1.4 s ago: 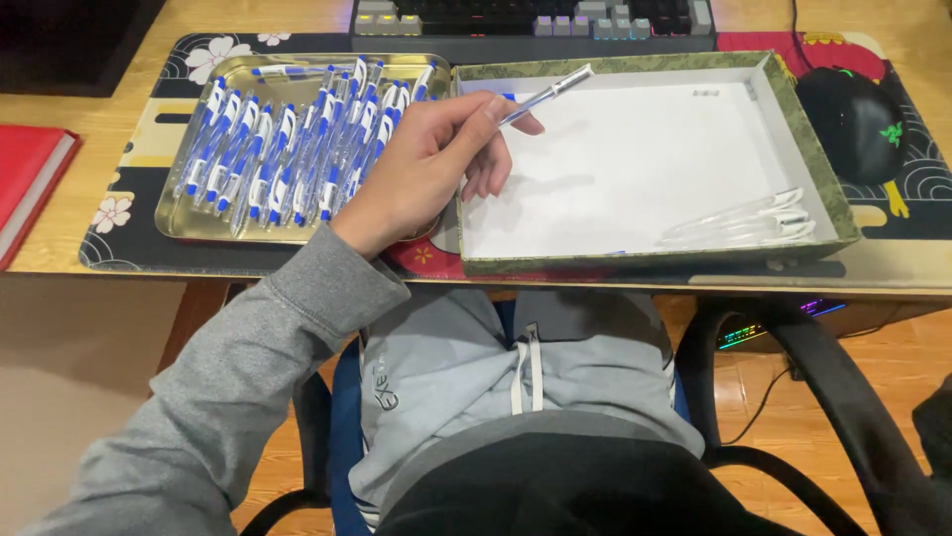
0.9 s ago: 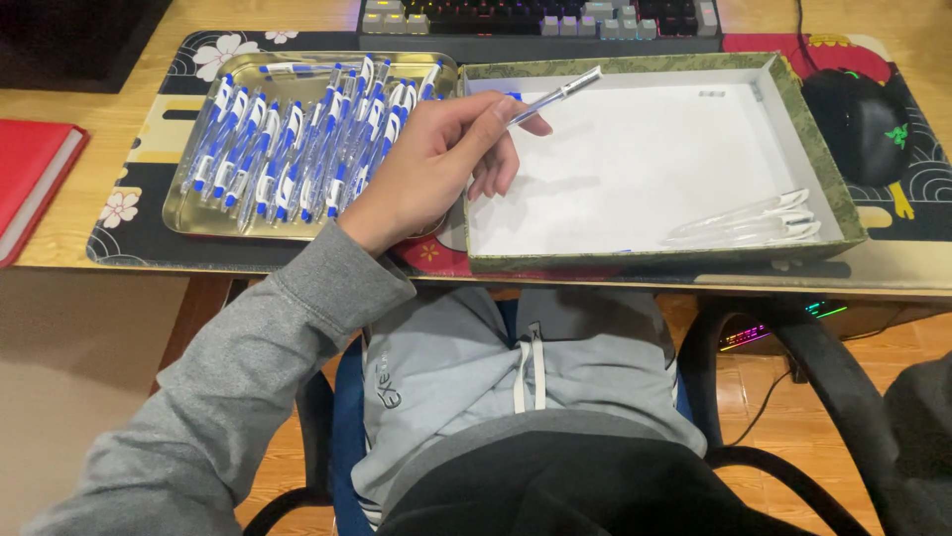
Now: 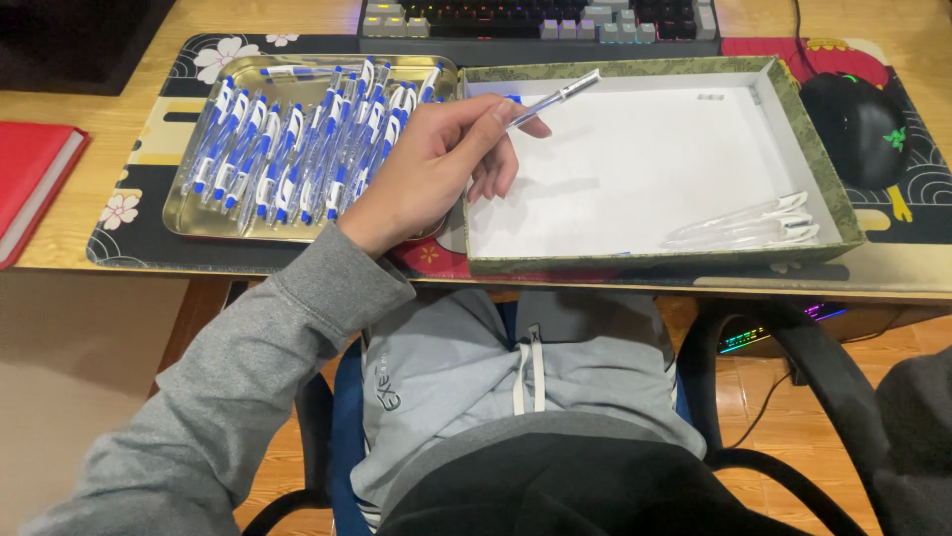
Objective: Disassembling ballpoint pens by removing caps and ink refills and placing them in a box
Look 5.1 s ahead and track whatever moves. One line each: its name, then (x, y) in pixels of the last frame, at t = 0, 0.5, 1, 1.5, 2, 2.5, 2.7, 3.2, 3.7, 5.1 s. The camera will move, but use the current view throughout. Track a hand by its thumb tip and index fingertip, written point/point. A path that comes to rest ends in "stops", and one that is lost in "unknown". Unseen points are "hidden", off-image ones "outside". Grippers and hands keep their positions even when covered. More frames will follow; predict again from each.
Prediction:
clear ballpoint pen barrel with white label: (537, 107) (539, 107) (535, 110) (526, 115) (529, 122) (538, 130) (523, 146) (532, 155) (531, 160) (533, 152)
left hand: (511, 109)/(546, 141) (513, 110)/(548, 141) (509, 112)/(532, 154) (497, 111)/(506, 162) (501, 117)/(510, 168) (518, 126)/(530, 162) (531, 144)/(538, 159) (536, 157)/(554, 147) (536, 164)/(554, 154) (505, 162)/(523, 152)

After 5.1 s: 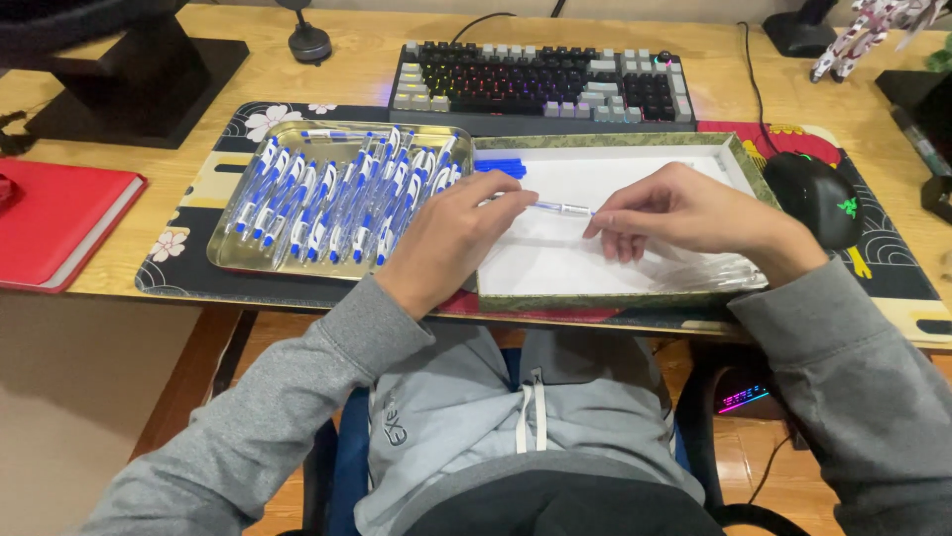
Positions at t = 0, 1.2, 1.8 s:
clear ballpoint pen barrel with white label: (535, 204) (520, 174) (527, 175)
thin blue ink refill: hidden (544, 261) (526, 295)
left hand: (512, 211)/(527, 203) (499, 198)/(541, 144) (502, 202)/(546, 155)
right hand: (604, 222)/(590, 242) (599, 245)/(587, 249) (535, 299)/(526, 296)

